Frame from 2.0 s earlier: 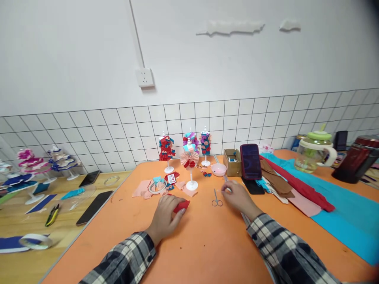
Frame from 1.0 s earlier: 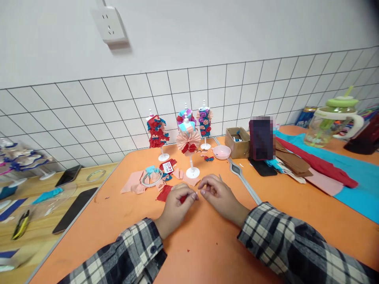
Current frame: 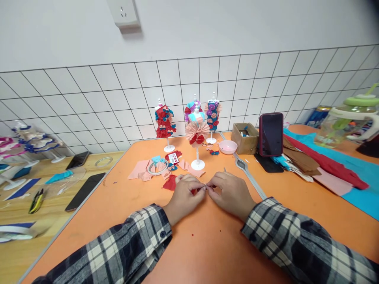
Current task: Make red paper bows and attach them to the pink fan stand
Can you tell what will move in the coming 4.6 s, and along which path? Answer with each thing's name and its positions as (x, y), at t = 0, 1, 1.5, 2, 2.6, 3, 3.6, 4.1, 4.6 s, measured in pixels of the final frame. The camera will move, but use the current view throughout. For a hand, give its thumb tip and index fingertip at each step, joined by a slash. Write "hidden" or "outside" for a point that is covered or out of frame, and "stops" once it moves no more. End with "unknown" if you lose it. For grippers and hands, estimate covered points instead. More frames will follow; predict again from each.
right hand: (210, 186)/(210, 189) (210, 188)/(208, 190) (211, 189)/(209, 190) (217, 181)/(216, 184) (213, 184)/(207, 182) (220, 178)/(216, 180) (245, 130)/(242, 128) (245, 132)/(244, 133) (253, 135)/(256, 127)

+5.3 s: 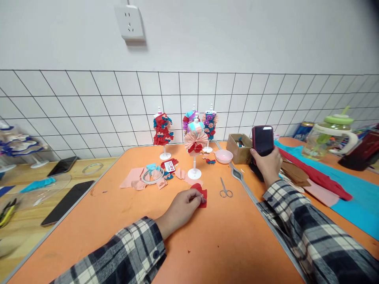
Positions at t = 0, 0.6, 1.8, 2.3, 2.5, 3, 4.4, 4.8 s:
right hand: (251, 151)/(275, 146) (271, 151)/(265, 149) (252, 162)/(248, 154) (206, 201)/(200, 195) (208, 201)/(207, 200) (214, 194)/(209, 197) (206, 202)/(200, 193) (207, 191)/(204, 192)

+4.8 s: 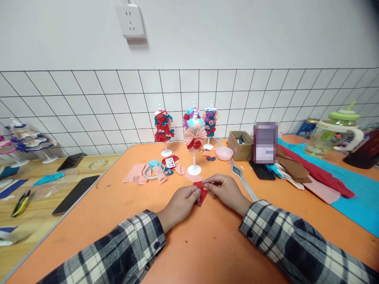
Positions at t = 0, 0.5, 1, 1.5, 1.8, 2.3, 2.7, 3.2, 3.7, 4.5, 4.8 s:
red paper piece: (201, 192) (191, 186) stops
left hand: (200, 190)/(200, 203) (206, 202)/(211, 194) (207, 202)/(210, 196) (207, 203)/(210, 198) (207, 204)/(210, 198) (207, 204)/(210, 199) (207, 205)/(209, 199) (225, 218)/(228, 211) (255, 206)/(246, 193) (254, 206)/(243, 192) (252, 206)/(243, 192)
right hand: (205, 185)/(202, 186) (246, 180)/(240, 172) (248, 184)/(244, 183) (249, 186)/(243, 188) (247, 186)/(243, 186) (244, 183)/(242, 184) (247, 180)/(243, 179) (249, 184)/(241, 183) (250, 185)/(244, 188) (260, 182)/(253, 184) (264, 179)/(257, 179)

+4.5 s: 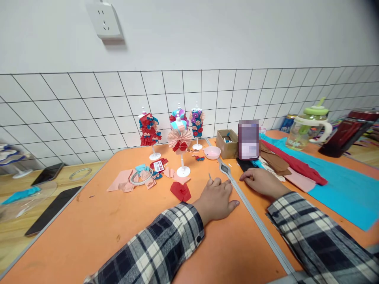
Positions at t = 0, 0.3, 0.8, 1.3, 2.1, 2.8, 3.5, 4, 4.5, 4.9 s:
red paper piece: (181, 191) (181, 191) (181, 191) (181, 191) (181, 191) (181, 191) (179, 199) (180, 196) (184, 194) (185, 195)
left hand: (240, 204)/(230, 191) (238, 204)/(230, 190) (236, 206)/(228, 193) (235, 206)/(227, 194) (237, 210)/(230, 195) (166, 203)/(174, 195) (173, 209)/(178, 200) (193, 223)/(187, 214) (195, 214)/(189, 210) (188, 210)/(186, 213)
right hand: (246, 180)/(240, 181) (250, 176)/(244, 177) (251, 176)/(246, 176) (240, 183)/(231, 183) (246, 193)/(232, 185) (224, 204)/(213, 202) (194, 206)/(189, 206) (193, 209)/(192, 211) (194, 207)/(196, 212) (196, 204)/(196, 208)

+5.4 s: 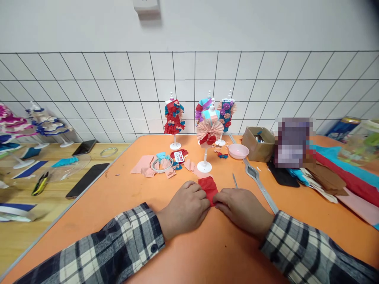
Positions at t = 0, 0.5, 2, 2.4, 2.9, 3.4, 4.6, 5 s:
red paper piece: (209, 189) (210, 190) (209, 193) (210, 196) (212, 200) (212, 199) (212, 188) (209, 184)
left hand: (209, 206)/(207, 210) (208, 205)/(208, 208) (207, 205)/(207, 206) (205, 200)/(205, 205) (205, 198)/(207, 205) (206, 199)/(207, 204) (204, 192)/(205, 192) (202, 189)/(203, 190)
right hand: (217, 203)/(218, 208) (216, 203)/(216, 206) (216, 202)/(216, 207) (215, 201)/(214, 205) (215, 201)/(212, 203) (214, 201)/(213, 202) (247, 188)/(244, 187) (259, 190)/(260, 192)

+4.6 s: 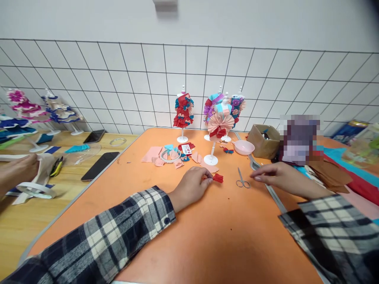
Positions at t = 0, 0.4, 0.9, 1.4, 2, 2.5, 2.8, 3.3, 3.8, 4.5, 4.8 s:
red paper piece: (218, 178) (215, 174) (213, 168) (220, 175) (222, 179) (223, 181) (228, 194) (228, 214) (223, 197) (228, 197) (228, 197)
left hand: (211, 181)/(211, 181) (208, 178)/(209, 180) (208, 173)/(209, 173) (213, 180)/(215, 180) (215, 181)/(217, 183) (215, 178)/(217, 180) (218, 186)/(221, 190) (221, 202)/(224, 208) (213, 185)/(218, 190) (215, 188)/(223, 192) (217, 189)/(221, 192)
right hand: (252, 180)/(248, 180) (262, 183)/(262, 185) (220, 180)/(220, 183) (217, 180)/(216, 184) (216, 181)/(216, 184) (223, 181)/(216, 186) (223, 189)/(219, 188) (225, 186)/(225, 187) (221, 189)/(223, 191) (224, 187)/(222, 185) (223, 185)/(224, 186)

